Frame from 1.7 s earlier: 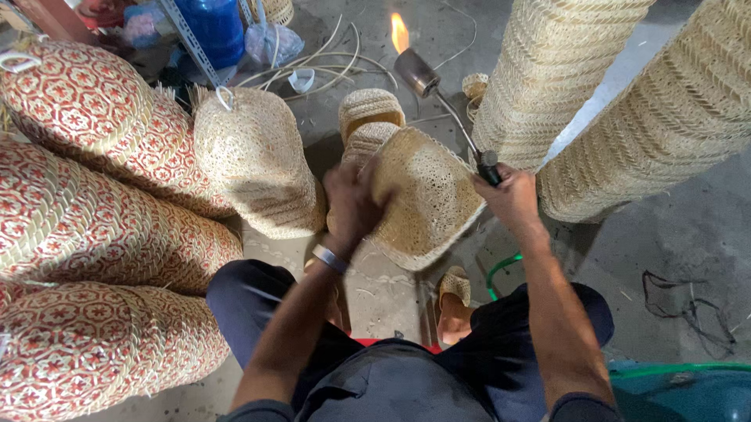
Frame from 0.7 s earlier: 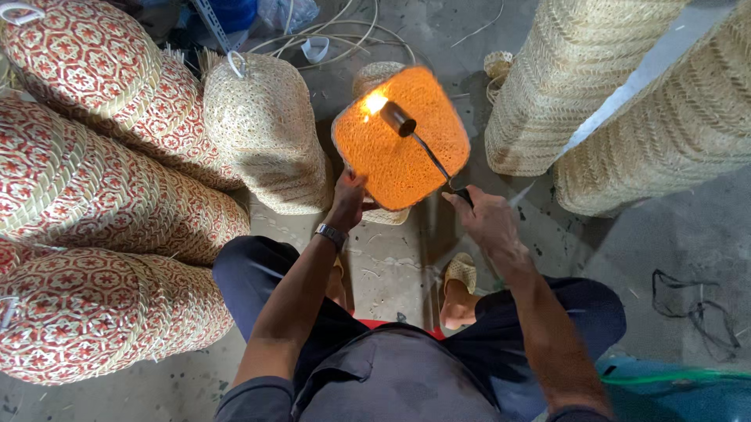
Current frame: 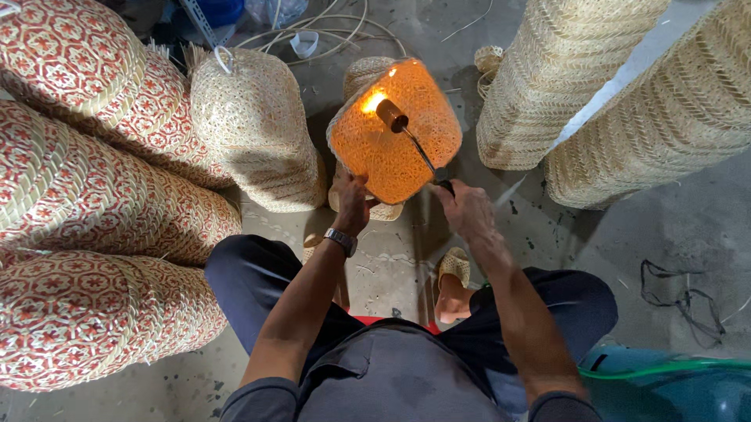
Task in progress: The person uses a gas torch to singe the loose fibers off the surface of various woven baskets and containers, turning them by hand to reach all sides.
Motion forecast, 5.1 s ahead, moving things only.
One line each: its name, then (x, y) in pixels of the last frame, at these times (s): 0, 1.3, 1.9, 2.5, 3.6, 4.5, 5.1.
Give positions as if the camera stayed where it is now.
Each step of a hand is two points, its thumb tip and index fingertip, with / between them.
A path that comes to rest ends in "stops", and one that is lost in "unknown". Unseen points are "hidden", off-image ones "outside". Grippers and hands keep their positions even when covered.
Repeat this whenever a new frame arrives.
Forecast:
gas torch: (419, 149) (443, 153) (446, 150) (475, 139) (453, 170) (543, 106) (499, 119)
woven dome basket with white loop: (394, 132) (348, 90) (366, 97) (366, 92) (396, 130) (357, 48) (228, 0)
left hand: (366, 175)/(362, 160) (332, 146)/(324, 136) (349, 157)/(333, 145) (329, 126)/(332, 128) (356, 148)/(351, 133) (321, 104)/(310, 77) (208, 57)/(200, 47)
right hand: (434, 189)/(445, 190) (466, 194)/(486, 201) (469, 185)/(492, 194) (496, 186)/(519, 199) (468, 198)/(490, 207) (542, 169)/(539, 192) (510, 175)/(508, 197)

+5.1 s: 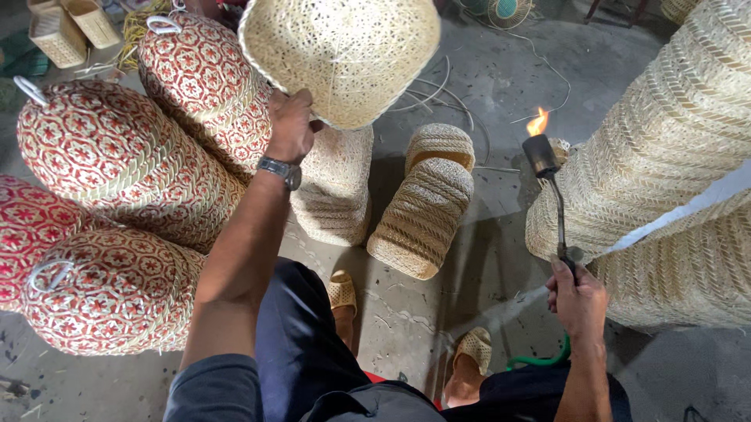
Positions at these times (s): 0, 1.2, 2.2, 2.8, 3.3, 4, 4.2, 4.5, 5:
gas torch: (559, 205) (538, 65) (552, 120) (506, 126) (522, 170) (481, 233) (527, 193) (576, 191) (557, 197)
woven dome basket with white loop: (340, 53) (356, 54) (431, 149) (430, 204) (380, 151) (374, 95) (346, 82) (296, 42) (323, 88)
left hand: (310, 93)/(306, 83) (305, 98)/(304, 87) (406, 204)/(414, 196) (360, 191)/(360, 171) (320, 151)/(325, 152) (341, 144)/(343, 140) (328, 143)/(311, 127) (277, 107)/(230, 64) (285, 138)/(283, 95)
right hand: (558, 262)/(551, 283) (581, 151)/(573, 177) (495, 192)/(506, 199) (498, 201)/(516, 215) (562, 247)/(569, 239) (515, 285)/(536, 273) (548, 260)/(558, 261) (570, 256)/(572, 267) (552, 248)/(558, 264)

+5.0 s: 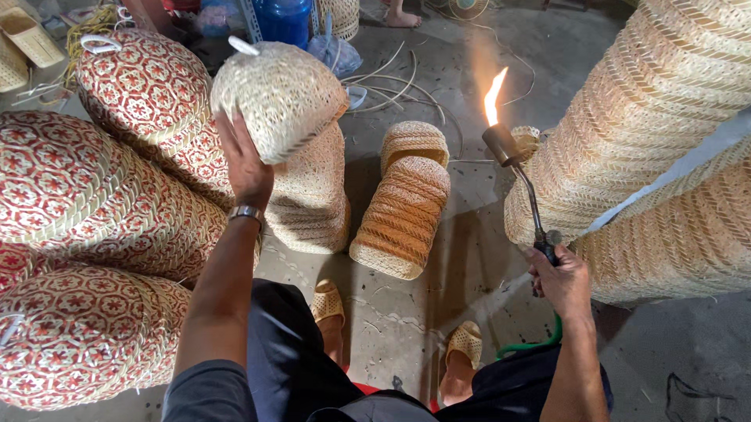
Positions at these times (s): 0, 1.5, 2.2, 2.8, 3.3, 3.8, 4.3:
gas torch: (529, 197) (521, 186) (519, 183) (512, 186) (525, 182) (515, 183) (501, 190)
woven dome basket with white loop: (279, 100) (297, 122) (290, 131) (291, 138) (282, 137) stops
left hand: (244, 155)/(235, 111) (289, 87)/(289, 82) (270, 99)/(268, 102) (291, 100)/(289, 92) (390, 239)/(376, 264) (387, 237)/(391, 240) (375, 242)/(380, 250)
right hand: (527, 249)/(535, 265) (521, 245)/(526, 257) (523, 244)/(526, 253) (517, 242)/(522, 255) (526, 238)/(526, 247) (515, 237)/(522, 250) (507, 242)/(518, 251)

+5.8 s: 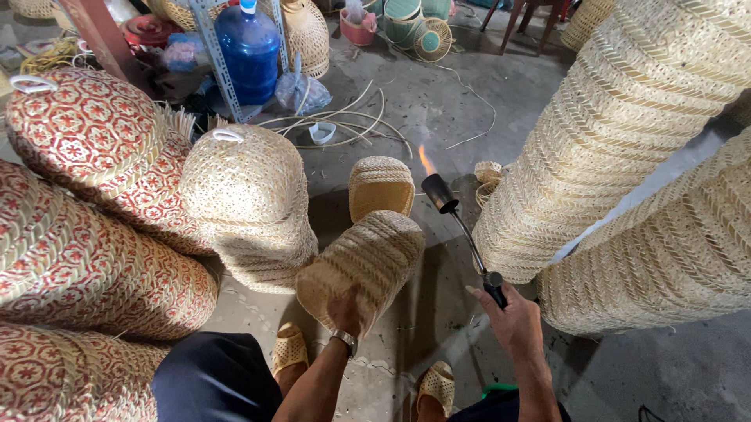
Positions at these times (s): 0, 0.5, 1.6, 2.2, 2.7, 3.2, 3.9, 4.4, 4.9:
gas torch: (467, 238) (468, 239) (514, 254) (530, 247) (535, 216) (483, 172) (461, 187) (501, 208) (498, 225)
woven dome basket with white loop: (334, 301) (324, 322) (336, 197) (307, 110) (327, 122) (358, 158) (353, 174) (386, 235) (406, 335)
short stack of nested woven baskets: (364, 267) (358, 283) (361, 397) stops
left hand: (357, 287)/(352, 300) (353, 303)/(339, 318) (305, 230)/(301, 195) (286, 214)/(280, 200) (274, 213)/(286, 207) (300, 239)/(307, 234) (317, 258)/(322, 253) (376, 317)/(381, 306) (337, 283)/(348, 256)
right hand: (476, 290)/(486, 292) (480, 293)/(490, 292) (543, 344)/(543, 348) (577, 346)/(596, 354) (569, 303)/(589, 292) (510, 254)/(526, 230) (492, 275)/(518, 260) (463, 282)/(469, 306) (488, 299)/(504, 323)

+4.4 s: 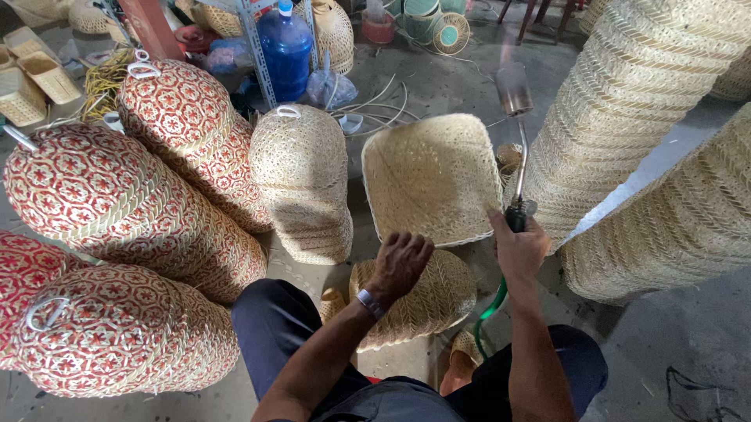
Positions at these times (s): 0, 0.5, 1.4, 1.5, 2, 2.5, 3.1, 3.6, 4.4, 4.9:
gas torch: (523, 152) (520, 171) (432, 223) (437, 221) (437, 229) (460, 207) (495, 185) (496, 186) (482, 188) (457, 213)
woven dome basket with white loop: (432, 181) (450, 257) (414, 194) (414, 187) (369, 140) (372, 135) (380, 137) (391, 151) (417, 177) (422, 172)
left hand: (422, 252)/(426, 243) (396, 216)/(400, 203) (380, 222)/(376, 209) (380, 223)/(371, 205) (353, 195)/(345, 185) (361, 191)/(347, 175) (358, 194)/(355, 182) (355, 186)/(352, 194) (376, 198)/(380, 201) (376, 195)/(380, 182)
right hand: (494, 213)/(500, 233) (514, 230)/(527, 249) (460, 261)/(467, 258) (462, 255)/(470, 255) (469, 268)/(481, 268) (487, 250)/(501, 240) (514, 233)/(525, 232) (519, 229)/(535, 235) (496, 225)/(508, 227) (484, 252)/(492, 252)

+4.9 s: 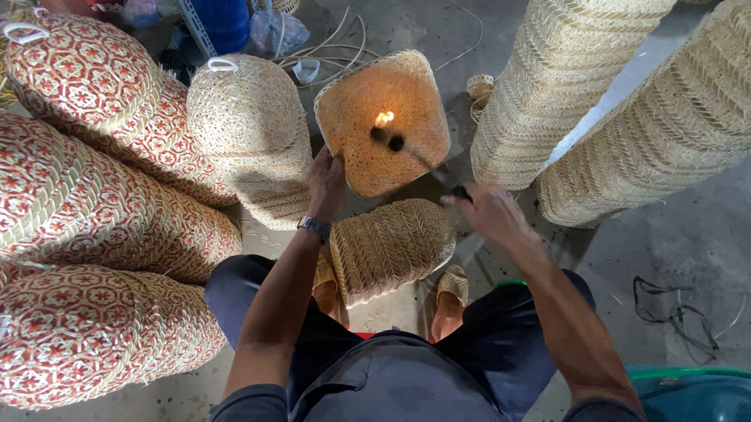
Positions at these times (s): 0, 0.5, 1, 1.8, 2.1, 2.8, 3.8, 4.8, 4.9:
gas torch: (424, 163) (417, 185) (422, 144) (464, 140) (465, 140) (466, 140) (472, 147) (455, 128) (442, 148)
woven dome basket with white loop: (383, 123) (373, 117) (385, 147) (411, 193) (406, 186) (350, 134) (295, 86) (338, 100) (340, 100)
left hand: (336, 155)/(339, 140) (324, 146)/(326, 131) (339, 157)/(342, 158) (409, 240)/(398, 203) (397, 222)/(400, 219) (307, 119)/(312, 110) (229, 121)/(250, 103) (288, 126)/(300, 137) (292, 126)/(304, 137)
right hand: (455, 200)/(464, 199) (450, 211)/(461, 211) (449, 190)/(460, 180) (464, 200)/(472, 205) (473, 204)/(484, 204) (520, 202)/(516, 189) (516, 206)/(511, 202) (489, 187)/(497, 175) (487, 197)/(489, 185)

